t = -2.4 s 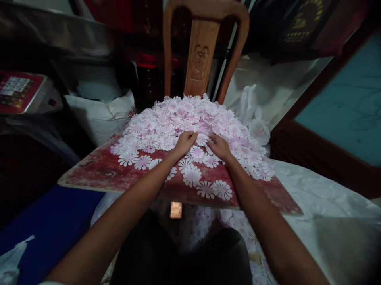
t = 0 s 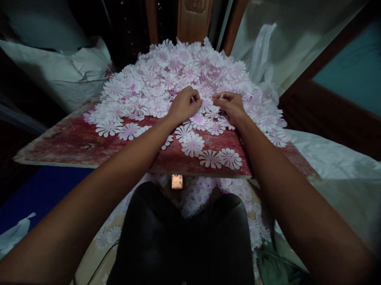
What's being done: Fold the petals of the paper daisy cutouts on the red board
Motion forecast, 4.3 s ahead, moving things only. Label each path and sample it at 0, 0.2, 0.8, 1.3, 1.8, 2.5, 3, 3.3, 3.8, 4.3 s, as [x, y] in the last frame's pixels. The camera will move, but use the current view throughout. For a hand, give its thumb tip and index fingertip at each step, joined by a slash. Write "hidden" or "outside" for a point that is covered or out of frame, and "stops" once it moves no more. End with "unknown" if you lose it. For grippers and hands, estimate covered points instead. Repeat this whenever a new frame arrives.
white and pink paper daisy cutout: [207, 104] [207, 103] [204, 95] [205, 99] [205, 100] stops
left hand: [201, 102]/[198, 104] [201, 102]/[198, 104] [197, 93]/[194, 99] [199, 97]/[196, 102] [200, 98]/[197, 103] stops
right hand: [211, 101]/[214, 99] [211, 100]/[214, 99] [215, 99]/[216, 92] [215, 101]/[224, 85] [218, 100]/[219, 93] [216, 93]/[218, 99] [219, 96]/[222, 102] [220, 97]/[223, 102] [216, 97]/[218, 101] [214, 97]/[217, 99]

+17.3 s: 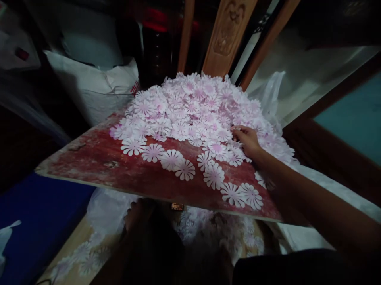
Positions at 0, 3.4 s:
left hand: [152, 205]/[141, 203] [246, 111]/[242, 120]

